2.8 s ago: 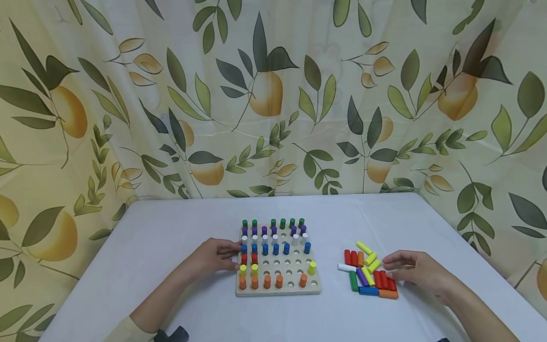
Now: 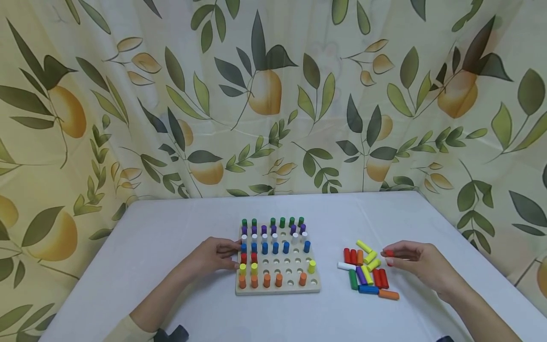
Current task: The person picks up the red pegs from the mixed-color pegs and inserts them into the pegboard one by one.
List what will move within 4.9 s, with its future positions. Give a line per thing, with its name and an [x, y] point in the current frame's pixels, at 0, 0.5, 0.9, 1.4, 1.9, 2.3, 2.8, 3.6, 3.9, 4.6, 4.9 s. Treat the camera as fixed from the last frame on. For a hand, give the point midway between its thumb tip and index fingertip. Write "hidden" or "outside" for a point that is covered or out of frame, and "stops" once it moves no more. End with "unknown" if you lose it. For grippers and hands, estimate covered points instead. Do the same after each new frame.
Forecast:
red peg: [389, 255] [387, 252] [389, 247] [390, 245] [387, 244] [385, 245] [386, 246] [381, 243] [374, 240] [372, 245] [371, 246]
right hand: [394, 256] [390, 254] [392, 245] [394, 240] [391, 240] [389, 243] [388, 244] [384, 239] [379, 237] stops

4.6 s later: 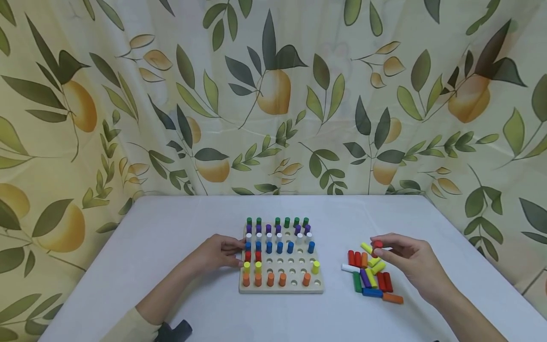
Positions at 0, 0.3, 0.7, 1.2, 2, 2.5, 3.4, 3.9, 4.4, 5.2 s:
red peg: [377, 248] [376, 249] [375, 250] [375, 247] [366, 240] [356, 243] [351, 238] [348, 234] [337, 229] [325, 230]
right hand: [382, 243] [382, 243] [380, 244] [381, 241] [371, 237] [361, 239] [356, 237] [352, 231] [342, 227] [330, 228]

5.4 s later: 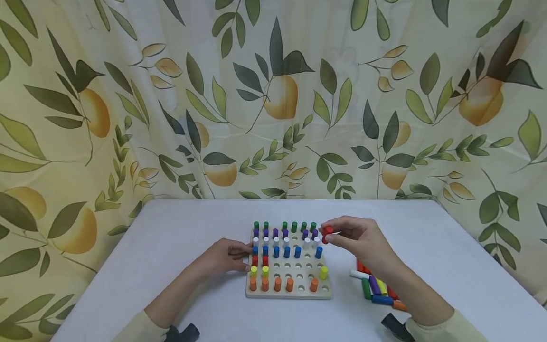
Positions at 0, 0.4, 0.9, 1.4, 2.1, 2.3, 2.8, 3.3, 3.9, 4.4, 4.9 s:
red peg: [327, 234] [323, 234] [320, 235] [325, 234] [321, 236] [321, 236] [318, 238] [314, 242] [311, 245] [310, 244] [306, 241]
right hand: [332, 231] [330, 232] [327, 233] [330, 232] [328, 234] [327, 234] [325, 236] [319, 241] [316, 242] [315, 243] [312, 240]

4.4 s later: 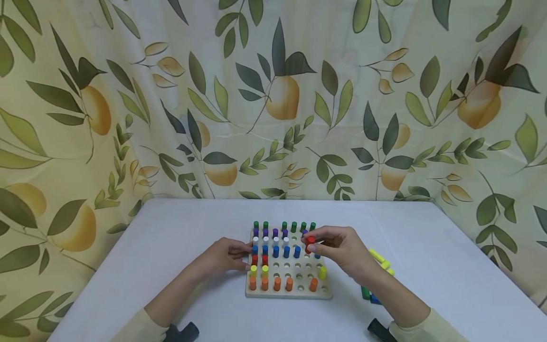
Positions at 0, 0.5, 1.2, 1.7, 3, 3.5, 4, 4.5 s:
red peg: [310, 244] [307, 241] [298, 240] [290, 240] [279, 245] [277, 246] [277, 249] [277, 252]
right hand: [315, 243] [312, 240] [304, 239] [297, 239] [286, 244] [283, 245] [283, 247] [283, 250]

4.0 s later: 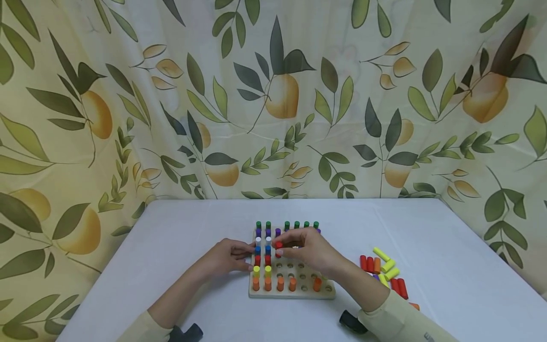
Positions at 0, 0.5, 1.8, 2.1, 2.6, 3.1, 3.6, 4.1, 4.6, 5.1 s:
red peg: [279, 249] [279, 252] [280, 260] stops
right hand: [285, 248] [285, 250] [288, 257] stops

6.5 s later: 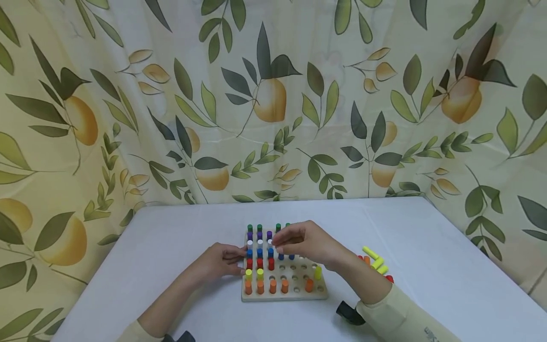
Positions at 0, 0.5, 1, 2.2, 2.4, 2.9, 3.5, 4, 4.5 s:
right hand: [285, 245] [291, 240] [300, 231] [327, 234] [332, 237] [338, 240] [344, 244] [349, 246] [352, 247]

